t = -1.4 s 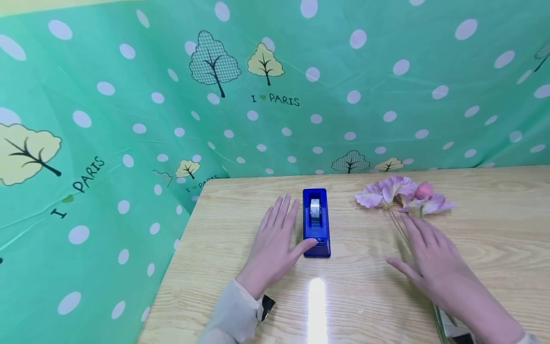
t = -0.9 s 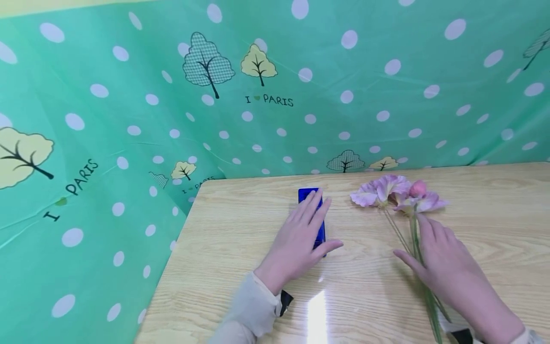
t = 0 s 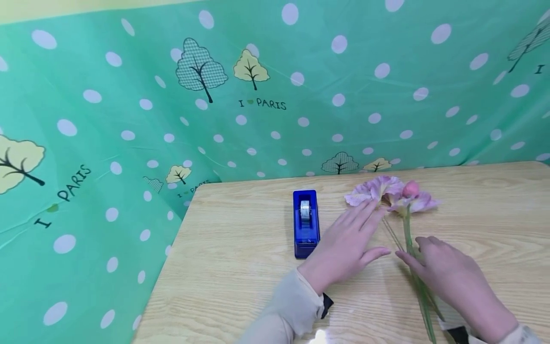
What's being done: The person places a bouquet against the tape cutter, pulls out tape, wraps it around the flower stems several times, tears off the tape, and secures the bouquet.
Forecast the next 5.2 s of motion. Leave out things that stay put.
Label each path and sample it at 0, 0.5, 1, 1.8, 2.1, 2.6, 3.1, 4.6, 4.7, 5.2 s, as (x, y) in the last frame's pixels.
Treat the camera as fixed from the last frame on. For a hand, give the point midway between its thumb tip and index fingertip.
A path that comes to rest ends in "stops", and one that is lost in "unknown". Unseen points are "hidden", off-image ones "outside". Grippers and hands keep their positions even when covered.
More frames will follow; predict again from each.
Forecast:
bouquet of pink flowers: (403, 227) (403, 227) (403, 225) (394, 223) (395, 222) (397, 222) (398, 222) (385, 212) (383, 209) (371, 201)
left hand: (387, 228) (408, 234) (410, 245) (406, 256) (405, 256) (408, 254) (407, 254) (392, 233) (390, 226) (376, 214)
right hand: (407, 250) (407, 260) (410, 269) (409, 271) (409, 269) (408, 270) (410, 271) (401, 264) (399, 260) (394, 257)

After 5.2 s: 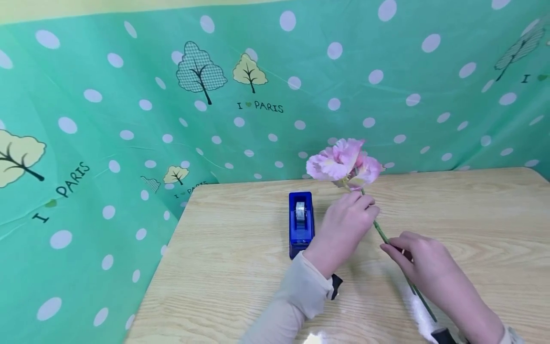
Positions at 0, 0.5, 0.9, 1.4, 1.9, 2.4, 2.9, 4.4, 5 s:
bouquet of pink flowers: (361, 199) (328, 209) (312, 211) (284, 224) (265, 236) (269, 248) (273, 255) (276, 258) (276, 259)
left hand: (369, 215) (342, 221) (323, 220) (295, 225) (273, 235) (279, 249) (289, 258) stops
right hand: (386, 257) (369, 256) (352, 253) (335, 250) (318, 253) (320, 261) (324, 262) (323, 265) (302, 242)

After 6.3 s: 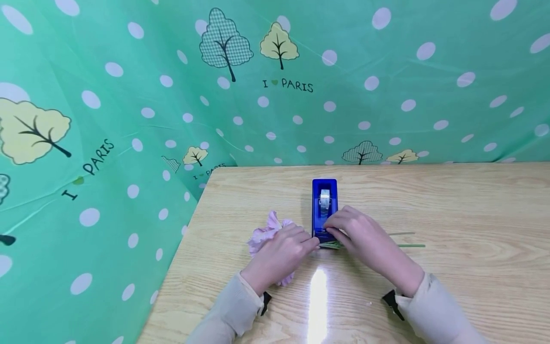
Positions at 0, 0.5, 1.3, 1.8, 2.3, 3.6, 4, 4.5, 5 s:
strip of clear tape: (325, 223) (324, 213) (324, 212) (328, 209) (326, 216) (324, 232) stops
right hand: (324, 230) (325, 225) (324, 223) (330, 220) (325, 228) (320, 252) (319, 253) (321, 235) (319, 241)

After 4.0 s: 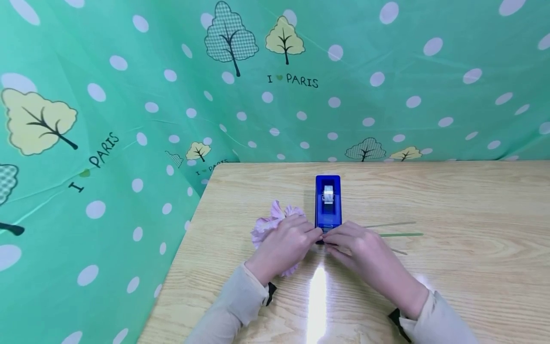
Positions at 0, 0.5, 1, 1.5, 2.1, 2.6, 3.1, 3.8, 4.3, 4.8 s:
left hand: (314, 237) (316, 237) (317, 239) (316, 238) (316, 236) (317, 239) (318, 239) (322, 241) stops
right hand: (323, 248) (325, 230) (323, 236) (327, 237) stops

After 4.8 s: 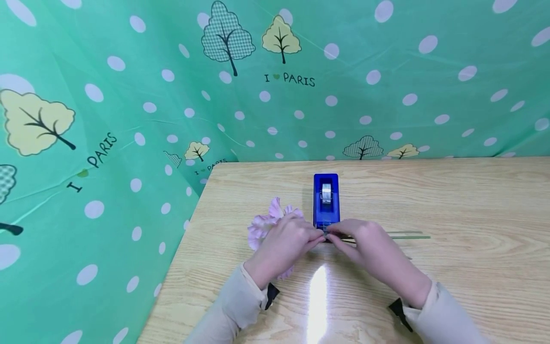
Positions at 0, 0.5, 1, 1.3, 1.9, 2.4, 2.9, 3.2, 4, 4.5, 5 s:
right hand: (325, 237) (327, 239) (325, 241) (325, 242) (326, 247) (325, 243) (326, 246) (327, 246) (326, 245) (327, 244) (328, 249)

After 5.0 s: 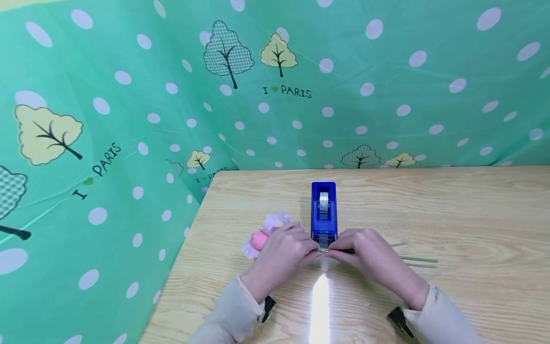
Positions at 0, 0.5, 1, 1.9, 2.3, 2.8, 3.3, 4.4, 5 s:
bouquet of pink flowers: (298, 247) (300, 248) (300, 248) (299, 250) (297, 251) (298, 253) (298, 254) (303, 262) (301, 253)
strip of clear tape: (323, 245) (325, 246) (325, 246) (323, 246) (323, 249) (324, 249) (323, 250) (327, 256) (330, 249)
left hand: (318, 252) (318, 260) (316, 255) (317, 260) (315, 259) (318, 259) (316, 262) (325, 266) (324, 253)
right hand: (325, 258) (325, 262) (325, 261) (322, 264) (319, 248) (321, 246) (320, 246) (327, 255) (346, 226)

